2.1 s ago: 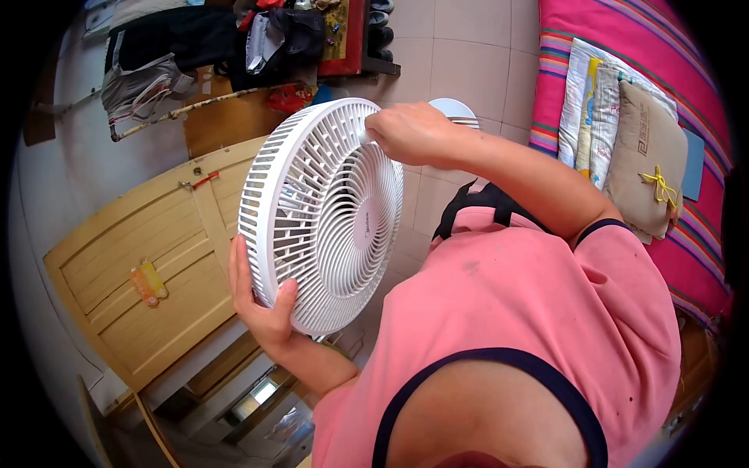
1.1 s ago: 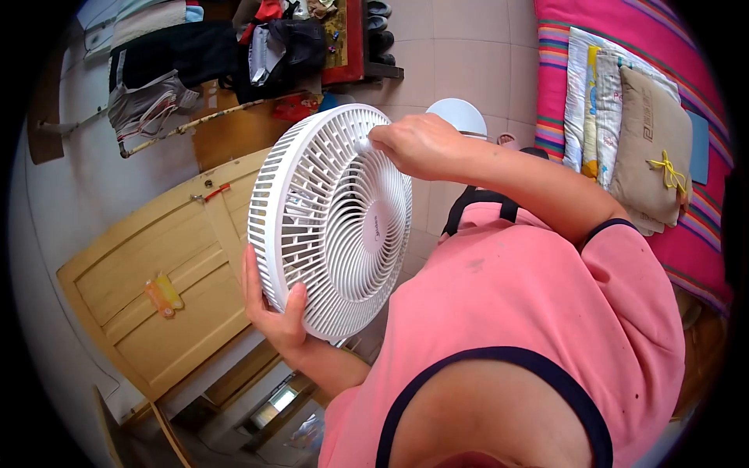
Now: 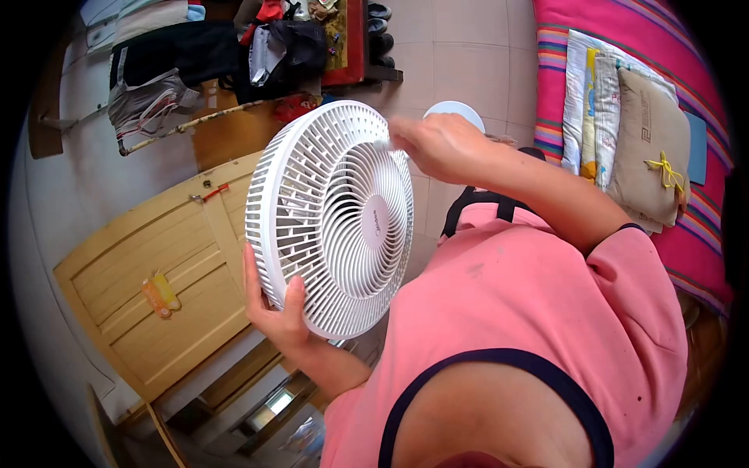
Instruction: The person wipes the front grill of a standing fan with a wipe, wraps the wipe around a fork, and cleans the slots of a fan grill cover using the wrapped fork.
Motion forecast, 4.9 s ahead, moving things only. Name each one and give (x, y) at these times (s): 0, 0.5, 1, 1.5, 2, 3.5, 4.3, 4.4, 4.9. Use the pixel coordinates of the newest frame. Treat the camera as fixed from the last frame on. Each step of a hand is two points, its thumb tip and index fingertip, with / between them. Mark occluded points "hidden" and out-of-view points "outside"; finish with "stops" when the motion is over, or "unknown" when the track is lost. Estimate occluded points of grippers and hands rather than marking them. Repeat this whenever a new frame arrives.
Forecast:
fork wrapped in a white wipe: (385, 143) (358, 145) (373, 115) (351, 145) (390, 163) (364, 151) (354, 153) (344, 150) (354, 152)
right hand: (409, 144)/(408, 140) (370, 147)/(375, 142) (393, 115)/(386, 111) (357, 144)/(360, 136) (403, 159)/(403, 156) (382, 152)/(380, 147) (364, 152)/(369, 147) (352, 147)/(356, 137) (379, 156)/(370, 146)

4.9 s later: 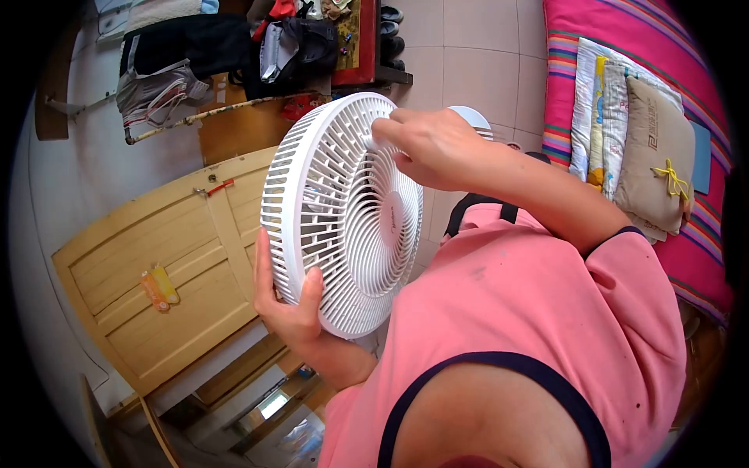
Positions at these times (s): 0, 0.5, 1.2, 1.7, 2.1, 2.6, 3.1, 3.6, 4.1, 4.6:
fork wrapped in a white wipe: (372, 143) (373, 145) (366, 155) (372, 148) (363, 155) (353, 162) (361, 155) (368, 154) (341, 167) (361, 174)
right hand: (398, 148)/(389, 138) (406, 149)/(391, 143) (397, 159)/(369, 145) (418, 152)/(385, 140) (408, 165)/(379, 146) (381, 171)/(374, 160) (407, 163)/(376, 148) (413, 157)/(385, 149) (369, 177)/(353, 159) (394, 171)/(360, 170)

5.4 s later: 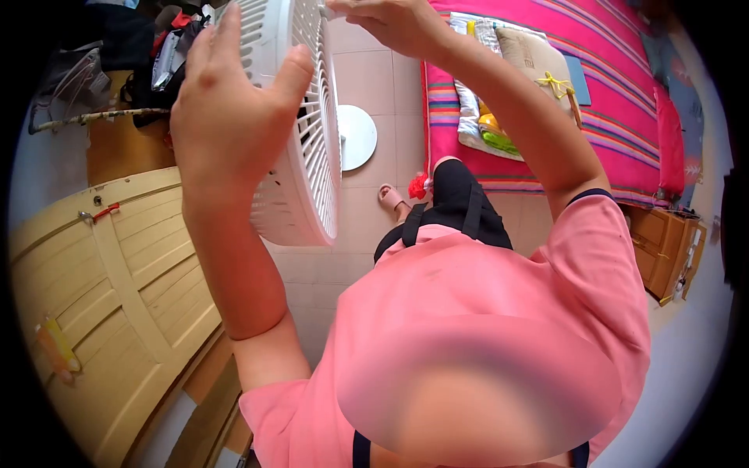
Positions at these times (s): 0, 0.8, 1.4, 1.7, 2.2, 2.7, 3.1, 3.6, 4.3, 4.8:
left hand: (303, 49)/(236, 6) (300, 29)/outside (299, 27)/outside (299, 25)/outside unknown
right hand: (353, 18)/(333, 6) (353, 11)/(324, 8) (357, 12)/(330, 13) (376, 24)/(332, 17) (372, 18)/(335, 11) (354, 9)/(329, 9) (389, 19)/outside (383, 21)/(358, 0) (382, 27)/(359, 7) (376, 28)/(343, 7)

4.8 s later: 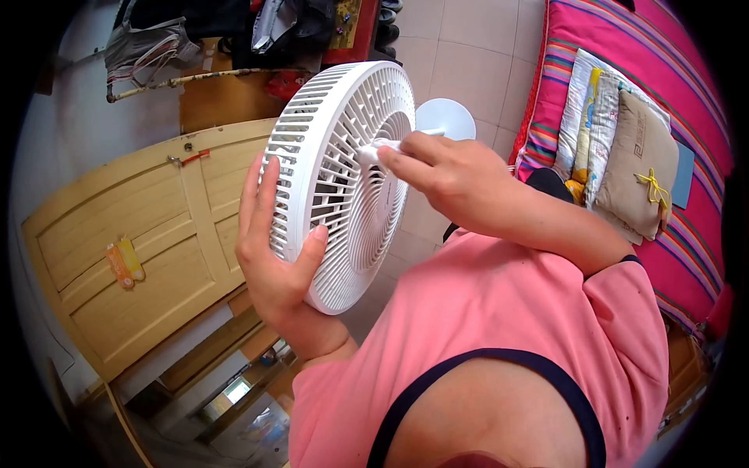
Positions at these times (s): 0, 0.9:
right hand: (422, 174)/(386, 154) (443, 176)/(403, 155)

